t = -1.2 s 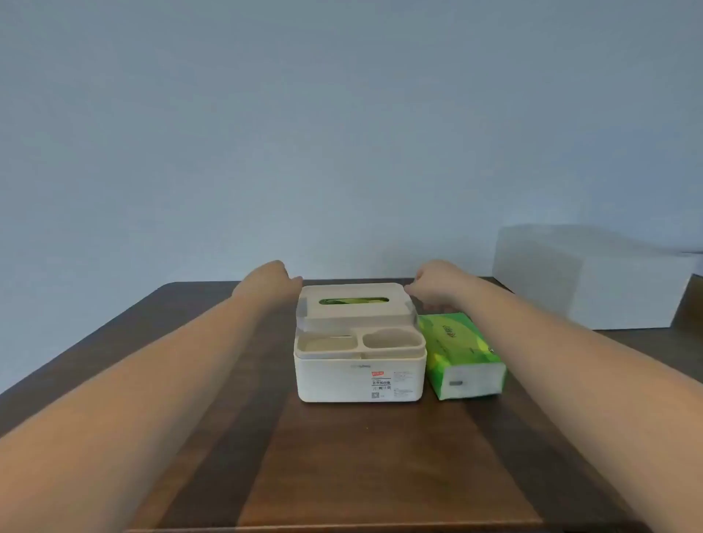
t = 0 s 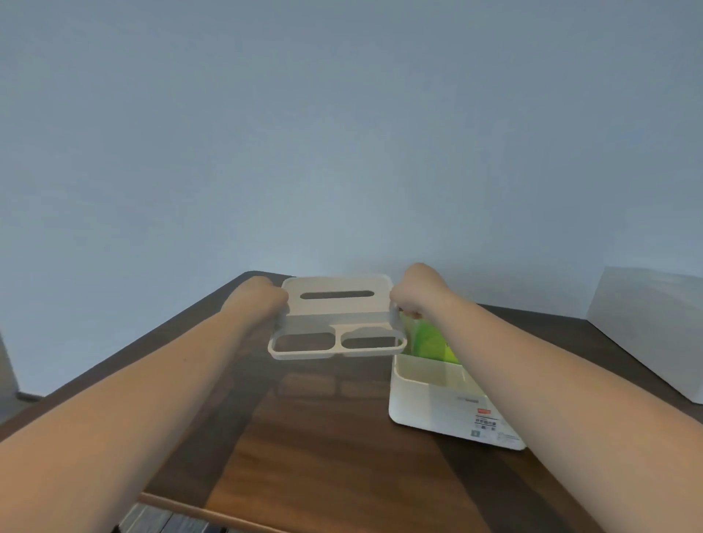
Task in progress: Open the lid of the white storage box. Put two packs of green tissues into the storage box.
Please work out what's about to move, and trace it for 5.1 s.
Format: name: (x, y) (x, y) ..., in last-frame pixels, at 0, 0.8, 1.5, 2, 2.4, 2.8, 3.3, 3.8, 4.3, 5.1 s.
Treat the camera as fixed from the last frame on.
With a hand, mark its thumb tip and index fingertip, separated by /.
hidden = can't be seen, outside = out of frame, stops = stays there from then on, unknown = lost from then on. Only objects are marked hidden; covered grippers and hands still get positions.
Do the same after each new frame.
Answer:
white slotted box lid: (337, 315) (281, 354) (288, 352) (288, 352) (288, 352) (288, 352) (288, 352) (288, 352) (288, 352) (279, 353)
green tissue pack: (434, 343) (434, 343) (434, 343) (434, 343) (465, 341) (447, 267) (405, 303) (391, 319) (385, 315) (385, 315)
green tissue pack: (569, 395) (569, 395) (569, 395) (569, 395) (572, 416) (571, 400) (528, 298) (466, 320) (456, 337) (461, 335)
left hand: (272, 306)/(274, 306) (224, 341)/(224, 346) (283, 310)/(282, 315) (427, 315)/(412, 306) (428, 328)/(424, 324) (401, 260)/(403, 269) (364, 293)/(369, 297) (361, 309)/(365, 310) (348, 303)/(350, 302) (258, 327)/(248, 316)
right hand: (411, 305)/(407, 308) (339, 348)/(341, 347) (399, 308)/(395, 315) (537, 350)/(536, 342) (520, 387)/(553, 350) (539, 384)/(553, 344) (508, 297)/(527, 242) (461, 332)/(427, 273) (441, 340)/(418, 303) (327, 339)/(339, 345)

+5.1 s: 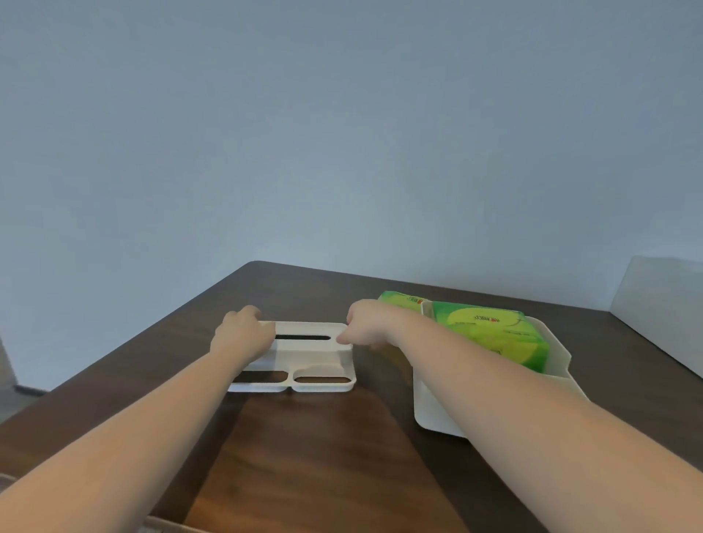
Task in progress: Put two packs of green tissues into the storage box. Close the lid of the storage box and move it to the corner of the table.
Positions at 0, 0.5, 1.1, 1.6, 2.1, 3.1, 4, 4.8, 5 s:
white slotted box lid: (293, 354) (301, 336) (463, 324) (519, 349) (505, 349) (524, 356) (533, 362) (631, 330) (644, 317)
white storage box: (494, 385) (494, 385) (494, 385) (494, 385) (494, 385) (494, 399) (495, 400) (585, 370) (607, 355)
green tissue pack: (490, 335) (490, 335) (490, 335) (490, 335) (490, 335) (490, 335) (502, 334) (593, 313) (611, 305)
left hand: (266, 323)/(256, 311) (271, 318)/(256, 299) (384, 302)/(389, 297) (423, 314)/(434, 310) (420, 313)/(426, 299) (431, 326)/(436, 339) (426, 352)/(427, 380) (522, 329)/(523, 348) (547, 318)/(550, 336)
right hand: (344, 336)/(356, 343) (346, 324)/(351, 321) (517, 307)/(510, 308) (569, 340)/(562, 343) (553, 332)/(548, 345) (566, 338)/(557, 377) (574, 387)/(563, 407) (653, 370)/(649, 378) (673, 357)/(662, 358)

